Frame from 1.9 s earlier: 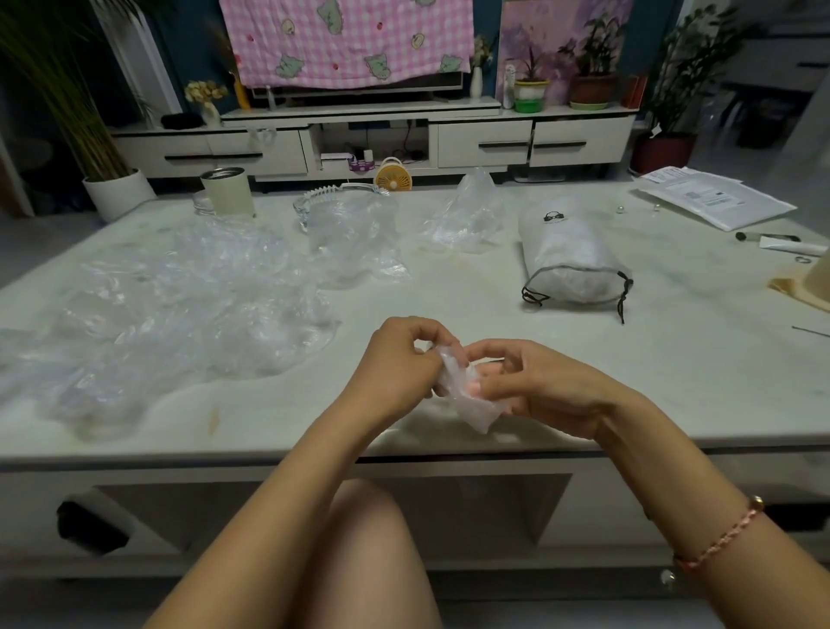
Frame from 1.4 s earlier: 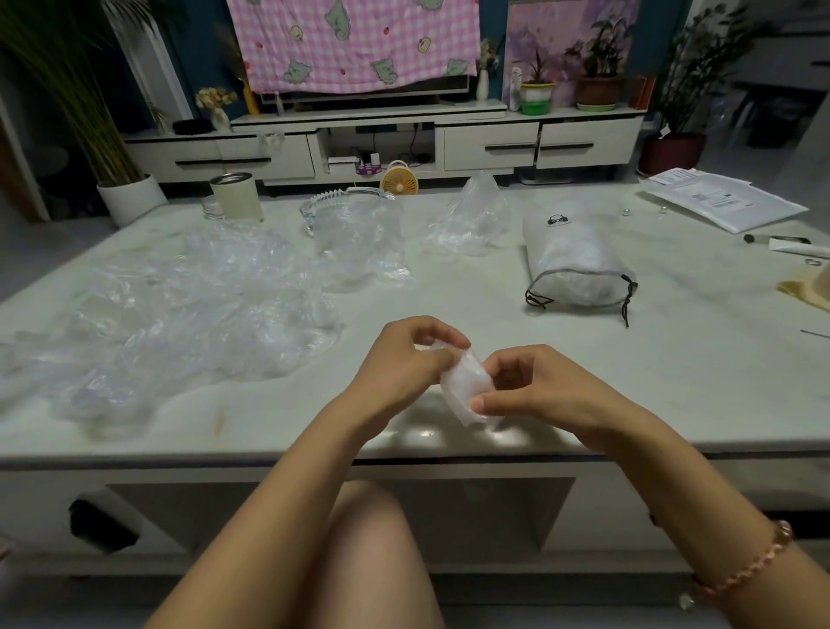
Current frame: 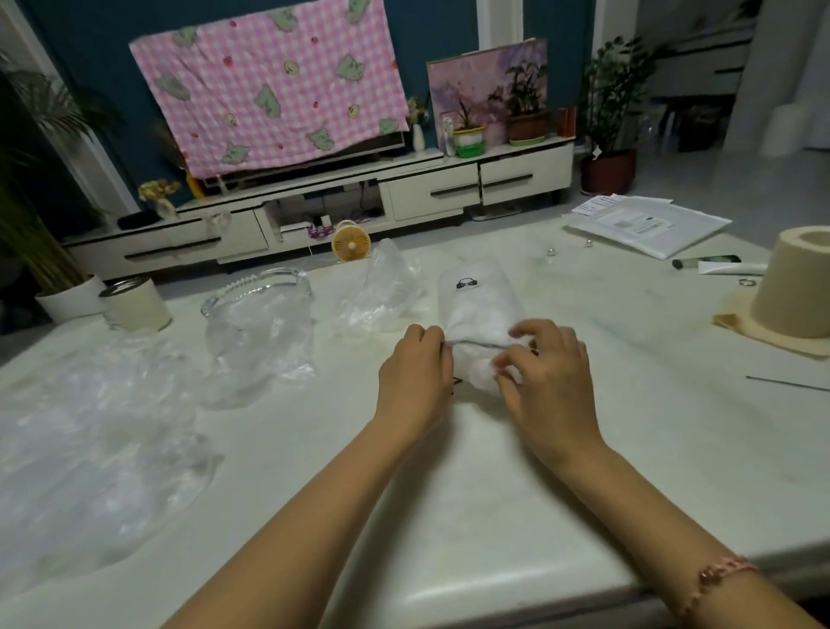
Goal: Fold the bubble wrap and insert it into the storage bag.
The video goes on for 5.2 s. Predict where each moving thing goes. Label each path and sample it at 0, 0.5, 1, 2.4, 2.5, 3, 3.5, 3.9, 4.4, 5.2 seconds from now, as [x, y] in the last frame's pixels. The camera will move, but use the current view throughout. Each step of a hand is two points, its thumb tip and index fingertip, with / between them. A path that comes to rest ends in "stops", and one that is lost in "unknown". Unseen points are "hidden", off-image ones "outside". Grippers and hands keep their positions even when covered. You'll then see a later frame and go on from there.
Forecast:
white drawstring storage bag: [480, 315] [485, 296] [491, 319] stops
clear bubble wrap piece: [383, 283] [383, 283] [381, 295] [405, 557] [417, 565] [402, 537] [407, 519] [384, 493] [407, 479] [357, 559]
left hand: [441, 339]/[438, 352] [433, 334]/[431, 335] [381, 327]/[388, 322] [335, 496]/[355, 502] [380, 479]/[404, 460] [382, 553]/[358, 451] [373, 568]/[375, 559] [327, 485]/[318, 546] [345, 479]/[319, 527] [309, 490]/[310, 502]
right hand: [503, 372]/[502, 369] [510, 339]/[496, 320] [490, 310]/[480, 288] [499, 506]/[477, 514] [441, 469]/[422, 478] [406, 523]/[402, 446] [452, 566]/[424, 499] [402, 453]/[452, 460] [454, 414]/[477, 420] [301, 533]/[304, 499]

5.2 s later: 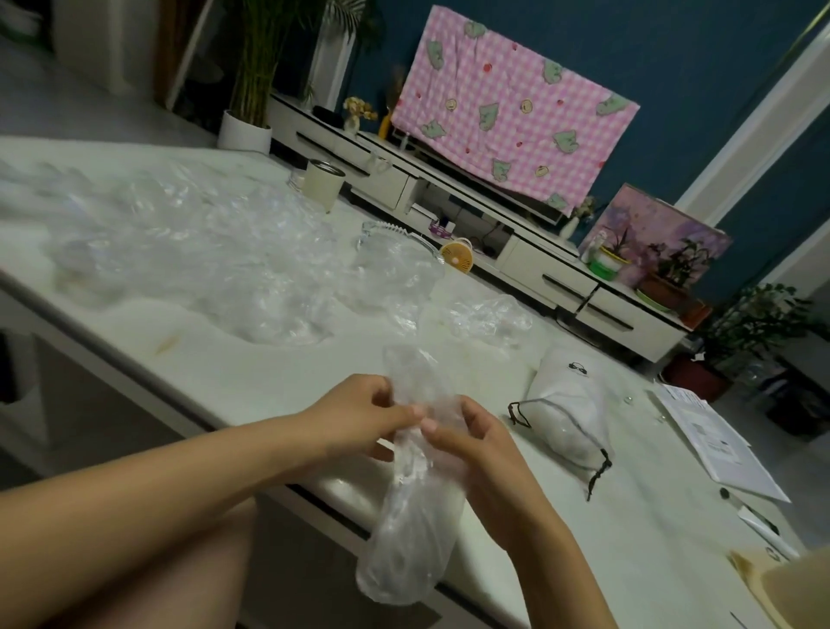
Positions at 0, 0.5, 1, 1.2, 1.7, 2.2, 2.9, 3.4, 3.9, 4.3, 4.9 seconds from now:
white drawstring storage bag: [569, 407] [569, 407] [569, 407] [569, 407] [569, 407] [569, 407] [569, 407] [569, 407] [569, 407] [569, 407] [561, 373]
clear bubble wrap piece: [418, 473] [401, 480] [393, 425] [399, 433] [402, 414] [419, 434] [448, 467] [455, 465] [494, 477] [562, 459] [575, 402]
left hand: [430, 407]/[422, 415] [426, 410]/[434, 424] [386, 401]/[392, 394] [384, 406]/[395, 405] [406, 394]/[418, 403] [412, 422]/[420, 410] [422, 432]/[452, 446] [434, 438]/[462, 438] [486, 475]/[500, 478] [522, 399]/[517, 383] [546, 396]/[545, 402]
right hand: [418, 427]/[412, 409] [435, 419]/[416, 416] [388, 466]/[385, 424] [366, 475]/[402, 384] [395, 414]/[390, 434] [415, 430]/[400, 401] [451, 468]/[438, 447] [451, 452]/[444, 446] [504, 486]/[483, 467] [567, 456]/[559, 444] [567, 414]/[595, 383]

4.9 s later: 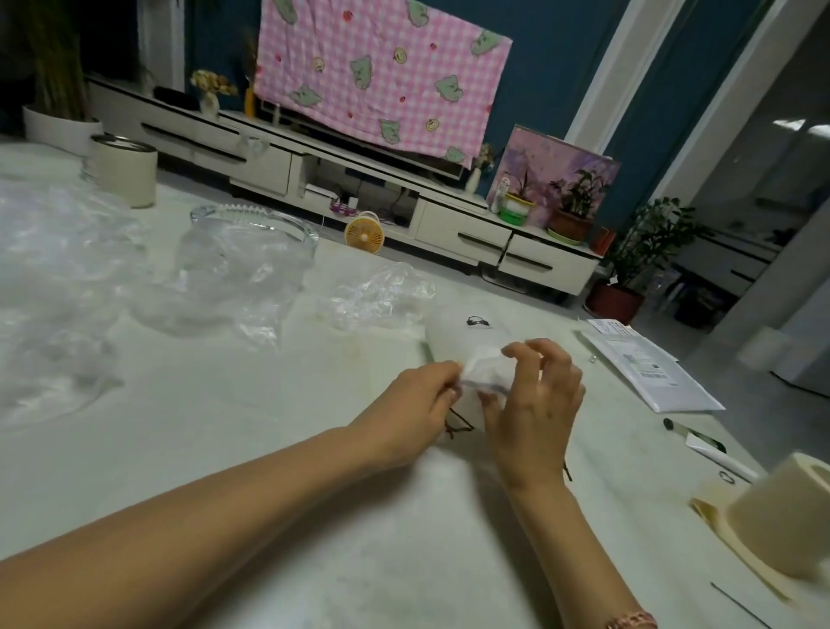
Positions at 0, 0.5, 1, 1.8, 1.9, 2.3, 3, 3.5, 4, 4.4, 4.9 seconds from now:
white drawstring storage bag: [469, 345] [493, 352] [510, 367] stops
clear bubble wrap piece: [377, 298] [387, 293] [381, 309] [325, 534] [316, 524] [313, 561] [310, 490] [340, 486] [363, 438] [353, 442] [381, 442]
left hand: [452, 383]/[454, 390] [394, 330]/[387, 305] [356, 259]/[359, 271] [332, 492]/[338, 427] [331, 552]/[341, 454] [288, 628]/[322, 476] [264, 432]/[227, 463] [284, 429]/[235, 441] [346, 306]/[351, 334] [373, 371]/[369, 378] [384, 388]/[399, 401]
right hand: [485, 395]/[507, 351] [494, 389]/[502, 365] [430, 380]/[478, 319] [372, 496]/[353, 469] [318, 504]/[320, 473] outside/[321, 504] [390, 442]/[400, 461] [379, 418]/[388, 402] [349, 396]/[347, 395] [366, 380]/[365, 374] [399, 387]/[389, 371]

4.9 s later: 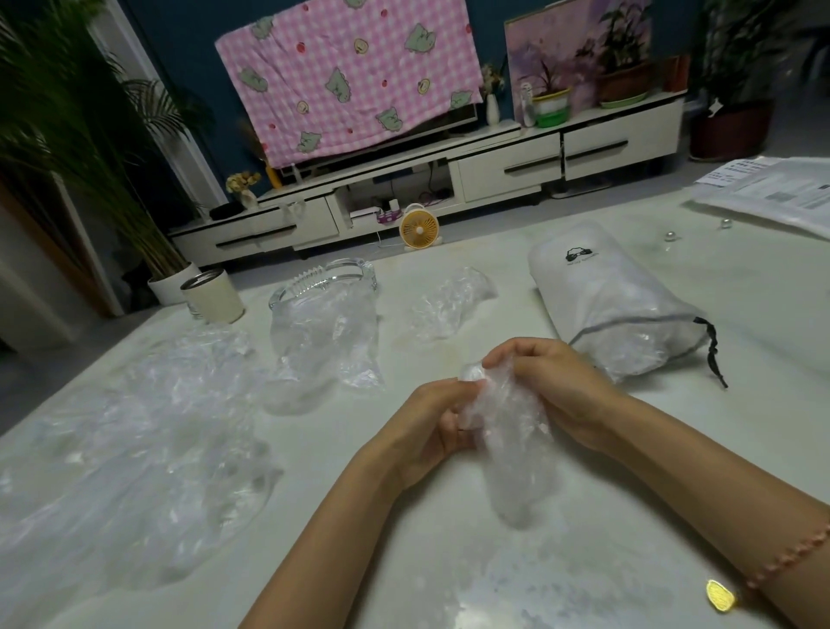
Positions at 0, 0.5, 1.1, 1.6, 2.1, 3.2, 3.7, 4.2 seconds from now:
white drawstring storage bag: [607, 300] [607, 300] [607, 300] [607, 300] [607, 300] [607, 300] [586, 288] [581, 288]
clear bubble wrap piece: [510, 438] [454, 400] [474, 383] [488, 384] [496, 403] [599, 287] [632, 352] [628, 354]
left hand: [485, 386]/[509, 389] [455, 380]/[465, 381] [476, 388]/[479, 373] [477, 385]/[478, 359] [478, 389]/[490, 399] [548, 353]/[544, 346] [576, 317]/[592, 324] [647, 376]/[590, 295]
right hand: [502, 376]/[482, 368] [451, 415]/[438, 406] [477, 386]/[484, 369] [499, 390]/[484, 370] [494, 404]/[485, 382] [598, 269]/[588, 273] [631, 341]/[627, 310] [635, 314]/[634, 292]

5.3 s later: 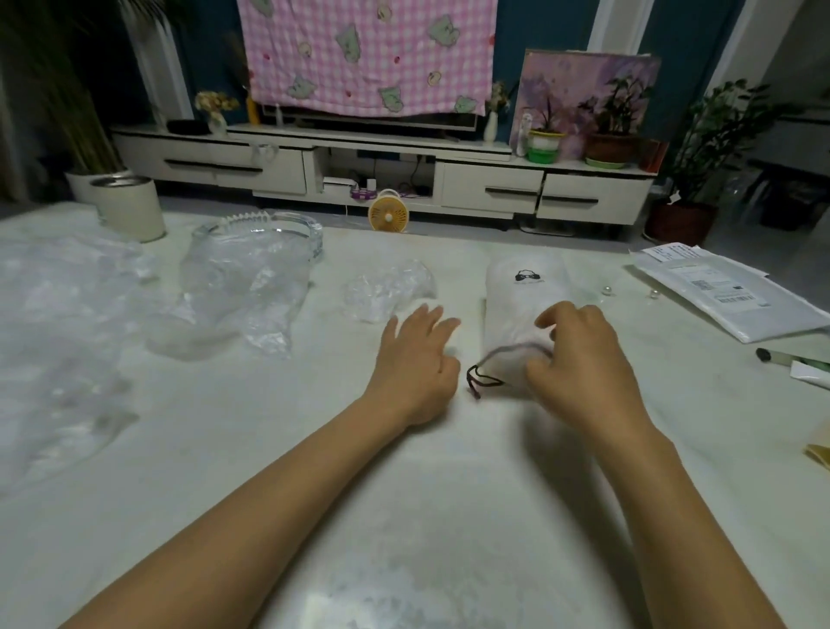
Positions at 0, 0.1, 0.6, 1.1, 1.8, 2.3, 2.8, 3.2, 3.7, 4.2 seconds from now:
white drawstring storage bag: [524, 314] [540, 327] stops
clear bubble wrap piece: [388, 291] [388, 291] [399, 331] [282, 475] [322, 598] [343, 615] [293, 613] [305, 623] [333, 508] [361, 519]
left hand: [452, 344]/[453, 306] [399, 323]/[384, 283] [355, 283]/[361, 298] [263, 373]/[298, 355] [291, 531]/[333, 479] outside/[308, 475] outside/[297, 499] outside/[280, 595] [258, 451]/[241, 476] [262, 468]/[214, 525]
right hand: [536, 347]/[539, 317] [531, 322]/[525, 290] [407, 340]/[461, 266] [314, 426]/[347, 414] outside/[301, 483] outside [302, 601]/[319, 500] outside [388, 450]/[425, 503] [459, 459]/[448, 453]

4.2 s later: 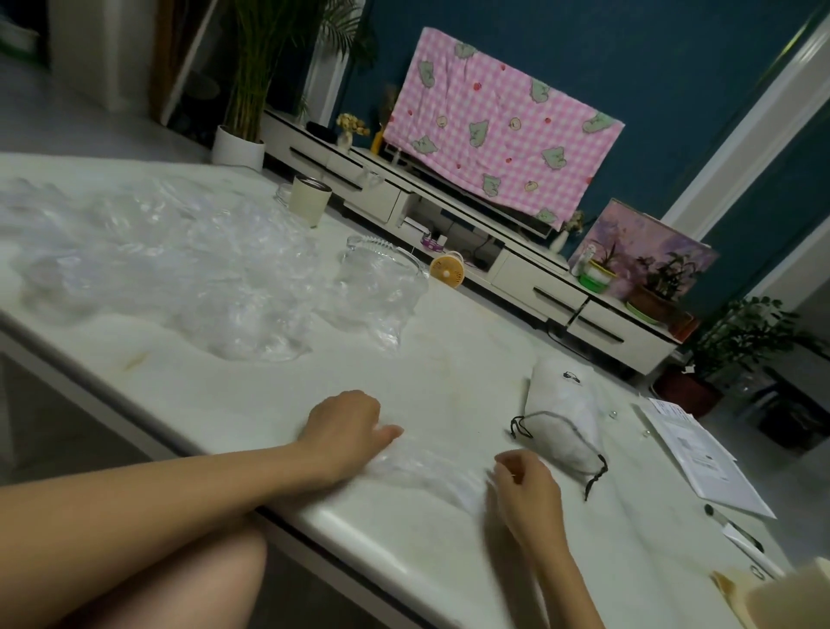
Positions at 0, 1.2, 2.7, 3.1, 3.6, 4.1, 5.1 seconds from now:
white drawstring storage bag: [562, 416] [562, 416] [562, 416] [562, 416] [562, 416] [562, 416] [540, 376]
clear bubble wrap piece: [434, 471] [379, 498] [404, 433] [411, 455] [407, 475] [431, 493] [558, 404]
left hand: [402, 413]/[369, 431] [399, 382]/[407, 434] [394, 421]/[398, 412] [367, 432]/[385, 446] [410, 452]/[405, 456] [429, 472]/[451, 475] [545, 384]/[537, 388]
right hand: [499, 465]/[492, 459] [410, 429]/[394, 421] [395, 441]/[398, 405] [452, 419]/[421, 445] [398, 480]/[394, 454] [430, 513]/[424, 495] [559, 416]/[582, 387]

